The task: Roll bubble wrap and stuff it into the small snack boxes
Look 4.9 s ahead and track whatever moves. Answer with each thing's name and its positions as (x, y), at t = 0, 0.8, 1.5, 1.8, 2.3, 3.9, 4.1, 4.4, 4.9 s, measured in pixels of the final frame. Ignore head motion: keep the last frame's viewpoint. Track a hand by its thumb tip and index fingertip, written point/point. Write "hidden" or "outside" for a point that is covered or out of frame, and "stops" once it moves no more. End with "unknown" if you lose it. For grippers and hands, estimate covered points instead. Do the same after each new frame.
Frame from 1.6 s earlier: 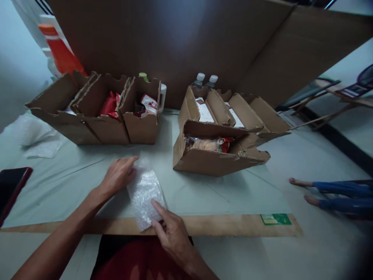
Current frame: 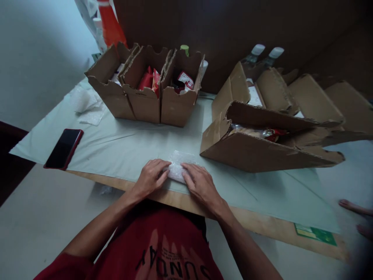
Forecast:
square bubble wrap sheet: (178, 169) (183, 182) outside (293, 157) (286, 155) (231, 174) (227, 170) (222, 164) (206, 114)
cardboard box with rice crackers: (263, 142) (263, 142) (263, 142) (263, 142) (263, 142) (226, 157) (238, 146) (232, 141) (225, 102)
left hand: (166, 170)/(172, 165) (180, 188)/(185, 179) (201, 181)/(208, 170) (199, 176)/(206, 168) (198, 169)/(204, 161) (199, 174)/(179, 147) (218, 189)/(200, 147) (206, 180)/(201, 144) (195, 134)/(194, 126)
right hand: (184, 174)/(179, 166) (189, 196)/(194, 168) outside (297, 161)/(285, 151) (316, 158)/(305, 146) unknown

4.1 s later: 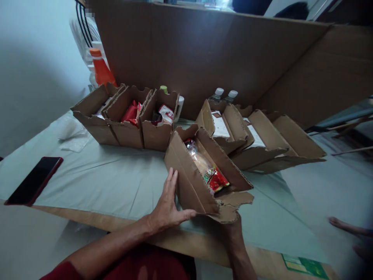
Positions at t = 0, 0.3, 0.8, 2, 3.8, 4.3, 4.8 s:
square bubble wrap sheet: (201, 196) (199, 189) (183, 140) hidden hidden hidden hidden
cardboard box with rice crackers: (203, 174) (201, 168) (193, 133) (186, 116) stops
cardboard box with maroon and white packets: (160, 119) (160, 119) (160, 119) (169, 175) (193, 157) stops
long bubble wrap strip: (70, 129) (70, 129) (70, 129) (70, 129) (69, 158) (157, 212) (176, 210)
left hand: (195, 218)/(175, 174) (185, 208)/(176, 170) (174, 158)/(174, 151) (123, 190)/(122, 176) (64, 162)/(73, 156) (136, 220)/(140, 192) (136, 202)/(137, 198)

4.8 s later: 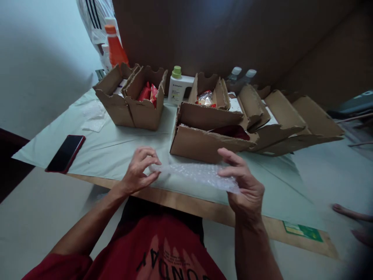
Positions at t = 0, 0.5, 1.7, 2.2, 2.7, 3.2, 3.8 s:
long bubble wrap strip: (197, 174) (182, 172) (162, 181) (154, 168) (153, 157) (153, 160) (152, 162)
left hand: (160, 170)/(160, 167) (142, 174)/(144, 174) (137, 145)/(140, 143) (141, 204)/(148, 175) (146, 168)/(147, 153) (146, 175)/(151, 165) (146, 170)/(149, 162)
right hand: (217, 175)/(215, 175) (233, 182)/(222, 175) (187, 204)/(190, 185) (172, 190)/(163, 191) (166, 184)/(158, 175) (163, 178)/(158, 172) (161, 180)/(156, 171)

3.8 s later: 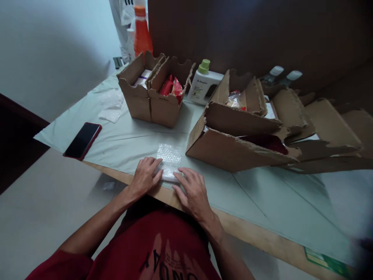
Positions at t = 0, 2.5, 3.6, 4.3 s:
cardboard box with maroon and white packets: (238, 142) (244, 134) (222, 156) (200, 146)
long bubble wrap strip: (169, 163) hidden (214, 159) (192, 146)
left hand: (160, 169)/(163, 161) (213, 148)/(227, 139) (191, 165)/(179, 138) (178, 156)/(168, 134)

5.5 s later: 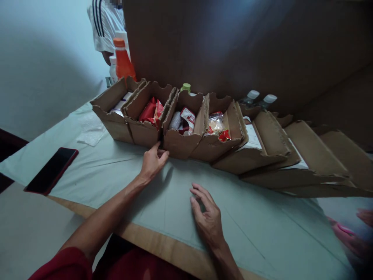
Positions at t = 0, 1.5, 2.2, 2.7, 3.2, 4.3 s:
cardboard box with maroon and white packets: (184, 124) (184, 112) stops
cardboard box with red snack bags: (149, 114) (202, 172) (203, 166) stops
long bubble wrap strip: (91, 134) (91, 134) (89, 127) (115, 161) (151, 196) (186, 211)
small curled bubble wrap piece: hidden hidden hidden (75, 170) (86, 175) (86, 175)
small flat bubble wrap piece: hidden hidden hidden (97, 169) (120, 169) (115, 164)
left hand: (166, 152)/(162, 143) (165, 183)/(161, 164) (92, 141)/(96, 141) (134, 183)/(137, 188) (131, 193)/(137, 186) (151, 196)/(152, 187)
right hand: (193, 196)/(188, 190) (217, 201)/(222, 189) (211, 205)/(213, 198) (169, 213)/(172, 197) (172, 204)/(168, 196) (227, 216)/(227, 209)

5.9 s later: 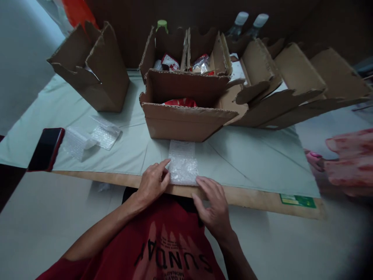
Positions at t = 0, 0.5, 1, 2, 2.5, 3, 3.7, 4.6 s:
cardboard box with red snack bags: (188, 106) (188, 106) (188, 106) (188, 106) (188, 106) (188, 106) (198, 128) hidden
long bubble wrap strip: (182, 163) (181, 162) (180, 162) (181, 171) (216, 103) (210, 109) (215, 124) hidden
left hand: (165, 172)/(171, 160) (171, 171)/(176, 162) (171, 168)/(176, 158) (171, 175)/(177, 173) (161, 158)/(166, 153) (156, 148)/(161, 142) (160, 153)/(150, 134) (128, 138)/(132, 121)
right hand: (197, 191)/(194, 180) (193, 175)/(187, 168) (188, 170)/(184, 162) (191, 173)/(185, 165) (229, 95)/(234, 91) (215, 101)/(217, 101) (209, 149)/(213, 152) unknown

